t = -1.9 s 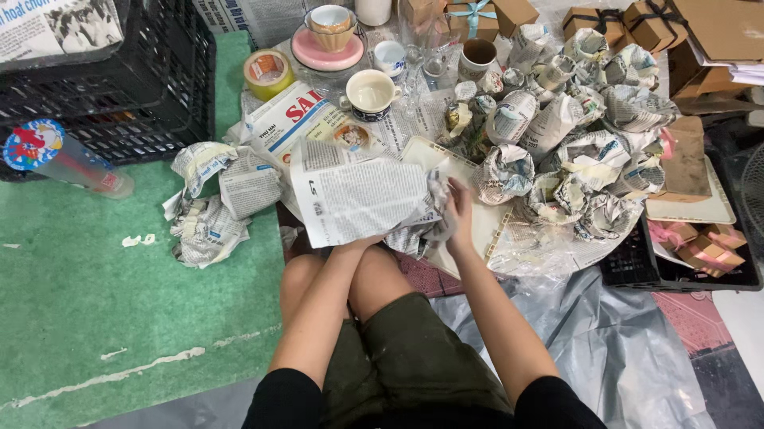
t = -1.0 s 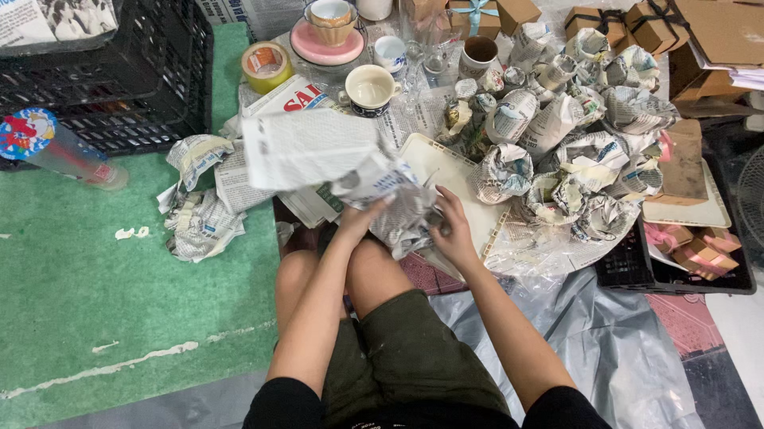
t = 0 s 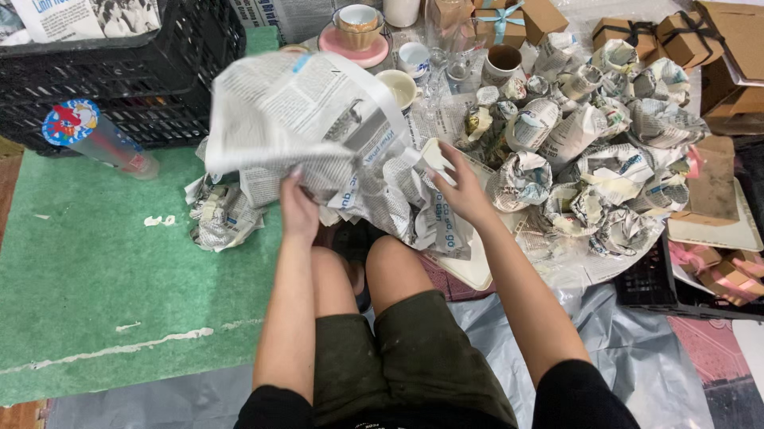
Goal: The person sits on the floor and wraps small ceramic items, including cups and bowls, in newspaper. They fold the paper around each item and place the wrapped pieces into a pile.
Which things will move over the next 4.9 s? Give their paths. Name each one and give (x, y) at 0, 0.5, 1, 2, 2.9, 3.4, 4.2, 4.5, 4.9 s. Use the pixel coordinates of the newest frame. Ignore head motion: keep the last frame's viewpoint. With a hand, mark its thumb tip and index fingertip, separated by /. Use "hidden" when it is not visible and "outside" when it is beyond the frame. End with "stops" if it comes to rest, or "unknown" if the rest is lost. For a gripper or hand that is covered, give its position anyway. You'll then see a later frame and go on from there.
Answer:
large newspaper sheet: (298, 119) (261, 168) (236, 184) (249, 249) (208, 256) (212, 248) (221, 242) (189, 242) (124, 275)
small bowl in newspaper wrapping: (418, 209) (402, 207) (401, 212) (407, 217) (407, 192) (405, 190) (411, 201) (408, 196) (418, 205)
left hand: (297, 175)/(303, 160) (181, 192)/(130, 182) (358, 153)/(359, 148) (263, 189)/(249, 178) (295, 216)/(276, 207) (262, 201)/(260, 186) (270, 191)/(271, 195) (192, 175)/(175, 180) (354, 237)/(338, 219)
right hand: (431, 174)/(440, 143) (390, 160)/(389, 156) (374, 168)/(372, 162) (409, 187)/(407, 179) (317, 202)/(306, 171) (336, 219)/(331, 214) (366, 231)/(362, 221) (377, 223)/(378, 214) (498, 202)/(503, 184)

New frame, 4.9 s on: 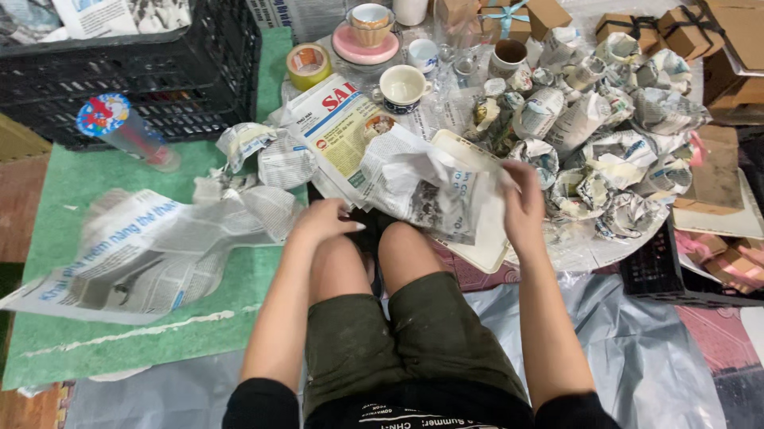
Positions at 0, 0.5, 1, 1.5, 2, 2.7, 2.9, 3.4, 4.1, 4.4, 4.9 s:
small bowl in newspaper wrapping: (424, 188) (435, 201) (443, 202) (441, 202) (441, 201) (435, 198) (435, 196) (437, 198) (444, 203) (442, 201) (432, 199)
left hand: (362, 223)/(347, 206) (412, 201)/(379, 172) (426, 211)/(429, 196) (435, 209)/(435, 189) (428, 207)/(426, 191) (418, 202)/(432, 172) (430, 202)/(433, 172) (441, 219)/(432, 200) (429, 206)/(437, 199) (439, 206)/(436, 203) (414, 179)/(419, 179)
right hand: (502, 183)/(506, 166) (460, 235)/(484, 217) (469, 217)/(480, 202) (452, 215)/(463, 201) (458, 203)/(464, 189) (448, 207)/(453, 200) (450, 206)/(450, 197) (456, 192)/(456, 201) (462, 225)/(470, 204) (450, 211)/(453, 201) (447, 205)/(447, 194)

